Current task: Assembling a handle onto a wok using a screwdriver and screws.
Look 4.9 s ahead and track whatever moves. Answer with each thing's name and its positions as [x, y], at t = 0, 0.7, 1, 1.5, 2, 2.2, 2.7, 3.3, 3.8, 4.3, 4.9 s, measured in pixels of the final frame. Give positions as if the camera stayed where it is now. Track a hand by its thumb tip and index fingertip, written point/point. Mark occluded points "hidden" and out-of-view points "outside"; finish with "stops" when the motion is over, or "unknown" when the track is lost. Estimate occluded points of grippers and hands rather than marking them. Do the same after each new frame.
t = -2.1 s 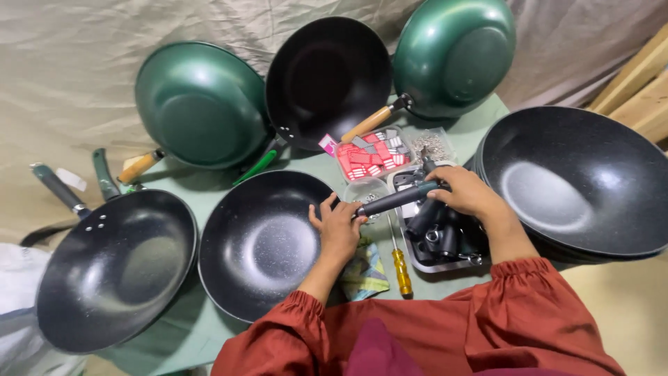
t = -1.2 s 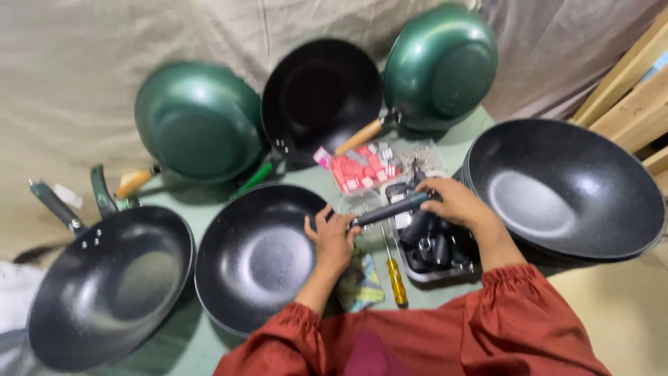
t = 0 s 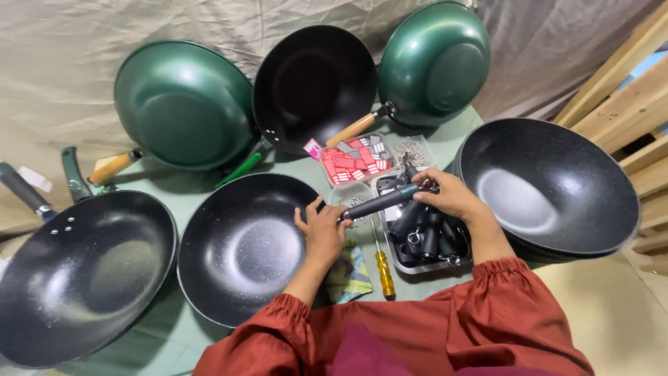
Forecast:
right hand: [415, 198]/[416, 180] [430, 187]/[423, 185] [432, 182]/[425, 182] [426, 180]/[423, 182] [426, 185]/[423, 179] [426, 187]/[423, 181] [432, 182]/[425, 180] [429, 180]/[423, 186] [426, 187]/[424, 188] stops

